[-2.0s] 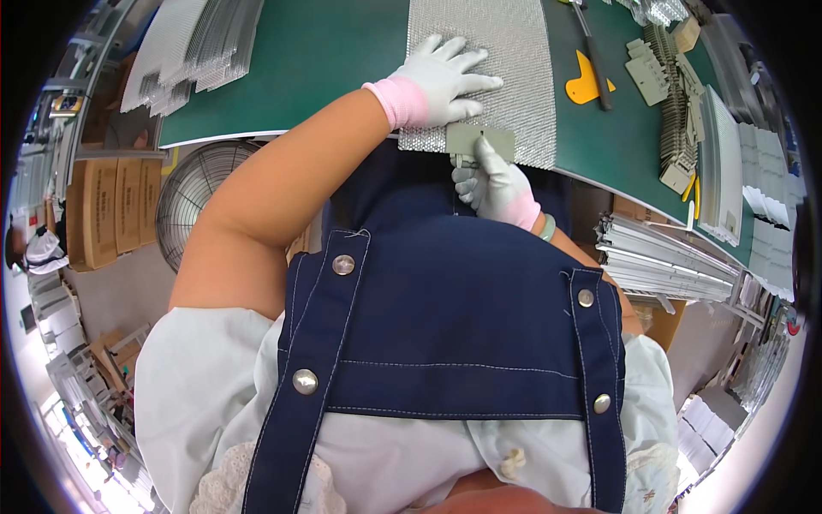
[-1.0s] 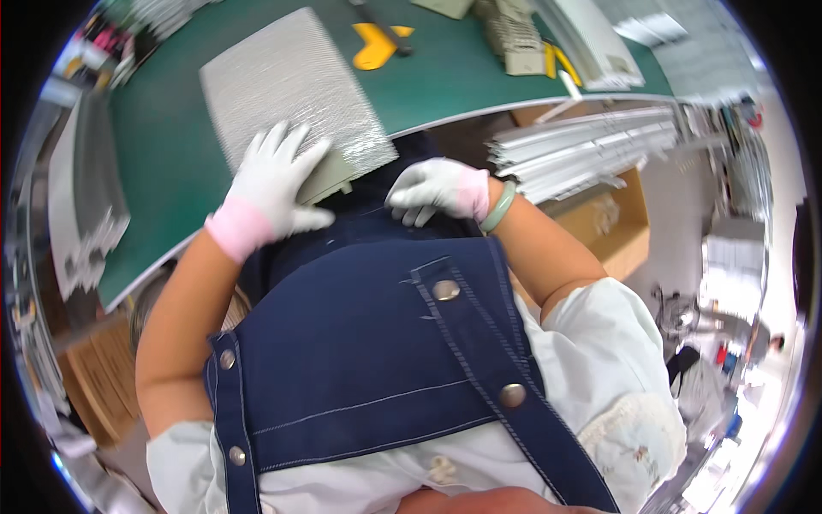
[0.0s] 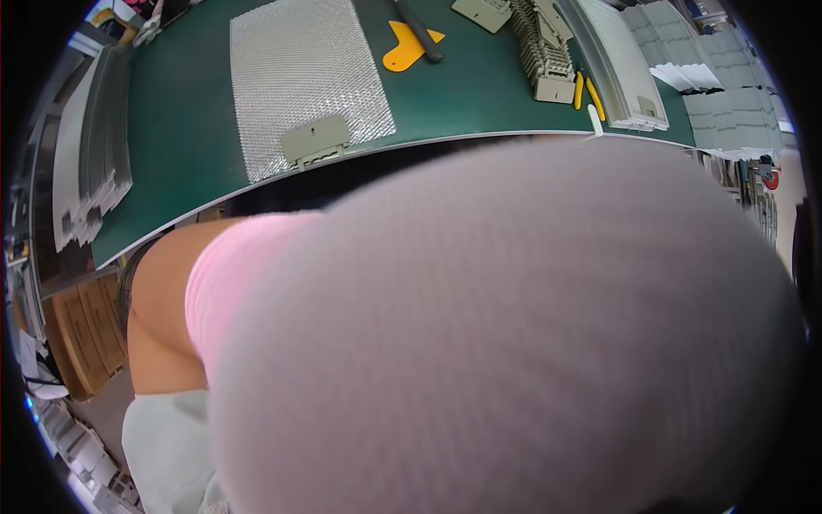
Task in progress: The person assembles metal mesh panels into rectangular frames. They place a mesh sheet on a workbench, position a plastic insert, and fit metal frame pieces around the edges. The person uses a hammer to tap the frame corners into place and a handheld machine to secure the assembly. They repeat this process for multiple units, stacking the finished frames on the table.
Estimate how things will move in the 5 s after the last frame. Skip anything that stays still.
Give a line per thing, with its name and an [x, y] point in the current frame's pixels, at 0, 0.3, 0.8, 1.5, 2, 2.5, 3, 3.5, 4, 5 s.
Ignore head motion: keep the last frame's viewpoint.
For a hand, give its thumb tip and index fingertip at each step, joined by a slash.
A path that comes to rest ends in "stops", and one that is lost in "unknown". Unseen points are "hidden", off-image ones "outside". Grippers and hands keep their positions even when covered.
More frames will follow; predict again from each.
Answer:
silver metal mesh sheet: [307, 75] [307, 75] [307, 75] [307, 75] [299, 97] [289, 111] [284, 112] [276, 109] [281, 113] [292, 128]
gray plastic latch insert: [315, 139] [315, 139] [315, 139] [315, 139] [330, 177] [316, 188] [320, 189] [307, 182] [312, 186] [320, 203]
bendable aluminum frame strip: hidden hidden [455, 164] [307, 100] [310, 131] [300, 143] [297, 144] [285, 133] [288, 133] [294, 134]
left hand: [541, 415]/[510, 381] [510, 383]/[493, 350] [365, 173]/[452, 192] [253, 161]/[235, 143] [271, 200]/[269, 213] [259, 217]/[266, 224] [263, 223]/[271, 226] [249, 218]/[259, 216] [257, 224]/[265, 217] [257, 211]/[264, 197]
right hand: [564, 188]/[573, 204] [552, 201]/[555, 206] [534, 162]/[509, 137] [406, 123]/[413, 77] [401, 161]/[429, 129] [394, 170]/[398, 159] [397, 173]/[396, 175] [380, 169]/[374, 169] [382, 172]/[376, 171] [380, 158]/[375, 150]

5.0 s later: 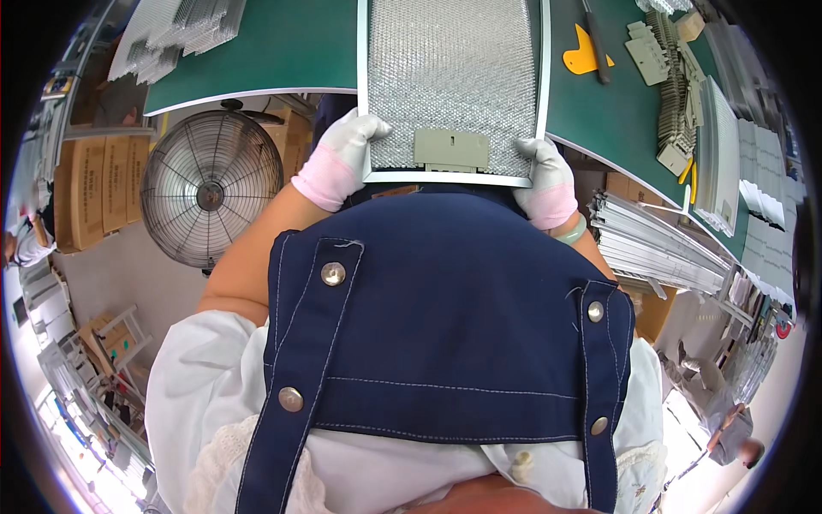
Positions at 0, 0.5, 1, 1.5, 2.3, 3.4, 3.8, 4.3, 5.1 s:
silver metal mesh sheet: [453, 64] [463, 63] [465, 66] [460, 67] [469, 69] [465, 62] [471, 64] [485, 30] [499, 6]
gray plastic latch insert: [452, 148] [463, 137] [458, 139] [455, 141] [472, 140] [464, 157] [473, 164] [464, 161] [485, 182]
bendable aluminum frame strip: [453, 71] [465, 67] [464, 71] [460, 70] [470, 70] [464, 67] [472, 72] [487, 36] [502, 9]
left hand: [381, 123]/[389, 114] [404, 121]/[416, 109] [399, 108]/[409, 107] [400, 115]/[409, 104] [412, 119]/[427, 120] [393, 107]/[400, 102] [396, 83]/[410, 87] outside/[415, 11] [395, 23]/[395, 11]
right hand: [522, 137]/[516, 126] [526, 122]/[515, 116] [512, 145]/[494, 146] [515, 143]/[503, 145] [536, 128]/[523, 120] [532, 142]/[520, 131] [548, 125]/[534, 120] [554, 132]/[545, 105] [591, 125]/[580, 104]

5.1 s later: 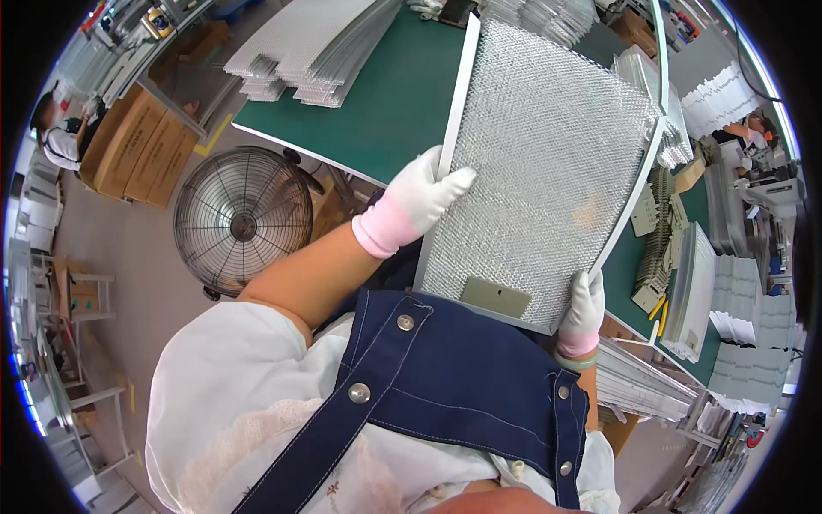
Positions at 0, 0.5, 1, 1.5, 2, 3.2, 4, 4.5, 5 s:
silver metal mesh sheet: [542, 173] [555, 164] [562, 155] [555, 171] [546, 254] [520, 260] [500, 255] [497, 245] [493, 247]
gray plastic latch insert: [496, 298] [489, 297] [482, 298] [548, 303] [590, 345] [600, 329] [587, 325] hidden hidden
bendable aluminum frame strip: [542, 173] [555, 164] [562, 155] [554, 175] [546, 254] [520, 260] [500, 255] [497, 245] [493, 247]
left hand: [474, 168]/[472, 153] [478, 149]/[481, 132] [496, 116]/[513, 128] [502, 177]/[508, 163] [542, 274]/[571, 258] [565, 202]/[552, 185] [504, 158]/[499, 149] [495, 166]/[482, 151] [493, 160]/[483, 149]
right hand: [581, 269]/[577, 251] [576, 287]/[580, 255] [567, 293]/[572, 261] [612, 269]/[610, 244] [618, 281]/[606, 258] [601, 228]/[595, 218] [565, 205]/[568, 211] [538, 178]/[555, 191] [511, 164]/[529, 176]

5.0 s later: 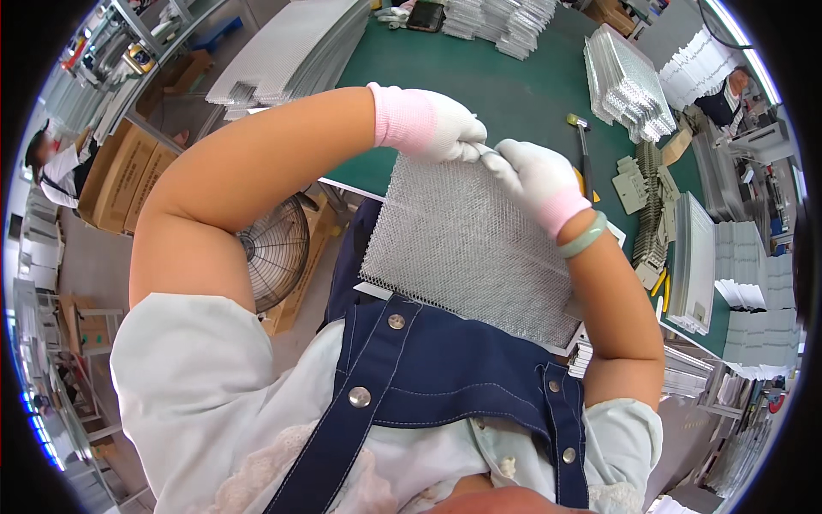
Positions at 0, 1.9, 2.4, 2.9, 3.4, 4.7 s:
silver metal mesh sheet: [478, 242] [525, 133] [463, 257] [454, 255] stops
gray plastic latch insert: hidden [401, 206] [341, 240] [332, 251] [331, 249] [326, 244]
bendable aluminum frame strip: [478, 242] [525, 133] [463, 257] [454, 255] stops
left hand: [467, 156]/[457, 148] [477, 62]/[458, 61] [490, 194]/[481, 172] [479, 179]/[464, 163] [477, 181]/[466, 165] [499, 195]/[491, 180]
right hand: [485, 158]/[506, 168] [609, 210]/[588, 186] [523, 185]/[539, 163] [505, 177]/[517, 172] [529, 190]/[553, 185] [571, 215]/[574, 204]

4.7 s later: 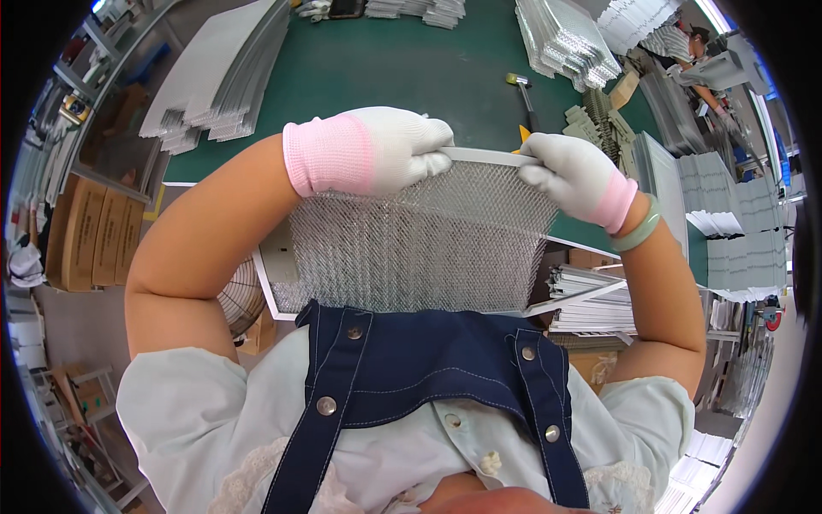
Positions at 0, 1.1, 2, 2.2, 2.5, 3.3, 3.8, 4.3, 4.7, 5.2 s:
silver metal mesh sheet: [411, 242] [501, 88] [495, 280] [521, 109] [507, 93] [511, 99] [487, 76] [505, 73] stops
gray plastic latch insert: [277, 254] [436, 176] [443, 182] [444, 182] [449, 178] [443, 183] [437, 164] [457, 159] stops
bendable aluminum frame strip: [411, 242] [501, 88] [495, 280] [521, 109] [507, 93] [511, 99] [487, 76] [505, 73] [504, 69] [501, 66]
left hand: [441, 167]/[432, 153] [464, 51]/[480, 49] [394, 190]/[396, 180] [404, 178]/[402, 163] [402, 179]/[407, 151] [421, 142]/[431, 106] outside outside outside outside
right hand: [523, 173]/[524, 161] [578, 135]/[577, 90] [495, 210]/[487, 194] [492, 194]/[493, 174] [493, 186]/[493, 163] [485, 204]/[483, 185] [593, 87]/[591, 68] [612, 62]/[658, 42] [621, 66]/[622, 27] [604, 48]/[596, 9]

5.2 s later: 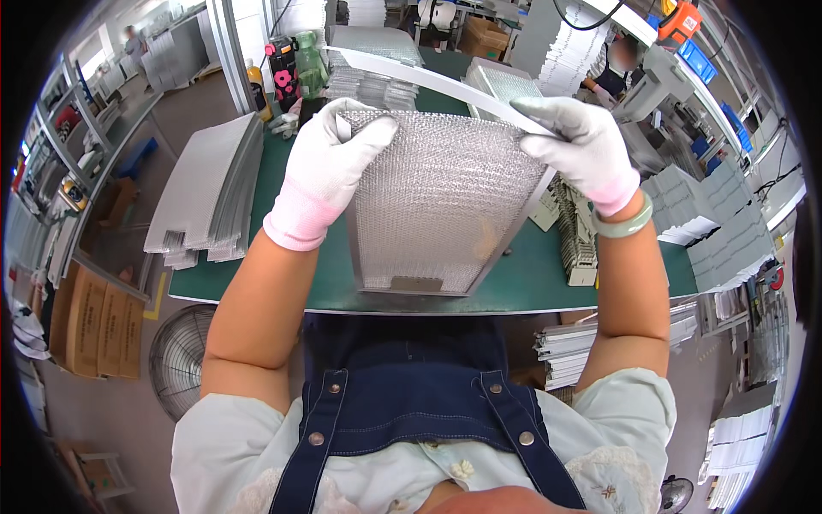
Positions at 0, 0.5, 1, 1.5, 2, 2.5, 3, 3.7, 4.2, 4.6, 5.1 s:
silver metal mesh sheet: [437, 199] [432, 198] [446, 266] [450, 263] [451, 264] [447, 269] [436, 276] [426, 290] [427, 287] [394, 256] [409, 274]
gray plastic latch insert: [417, 284] [413, 289] [420, 361] [422, 355] [423, 356] [422, 358] [418, 363] hidden hidden [416, 341] [425, 352]
bendable aluminum frame strip: [437, 195] [432, 198] [446, 266] [450, 263] [451, 264] [447, 269] [436, 276] [426, 290] [427, 287] [394, 256] [409, 274]
yellow plastic scraper: [483, 244] [483, 244] [483, 244] [483, 244] [483, 244] [483, 244] [483, 244] [483, 244] [483, 244] [483, 244] [486, 222]
left hand: [390, 123]/[380, 115] [390, 117]/[385, 102] [405, 173]/[395, 152] [416, 175]/[402, 144] [412, 185]/[400, 148] [406, 187]/[394, 151] [405, 194]/[392, 159] [398, 226]/[385, 183] [393, 214]/[375, 180] [337, 171]/[323, 158] [359, 210]/[343, 192]
right hand: [522, 148]/[512, 107] [509, 142]/[499, 112] [504, 197]/[494, 177] [517, 199]/[508, 180] [518, 202]/[508, 181] [496, 191]/[492, 163] [434, 188]/[447, 179] [437, 211]/[435, 186] [429, 209]/[426, 182] [492, 233]/[511, 244] [493, 243]/[508, 244]

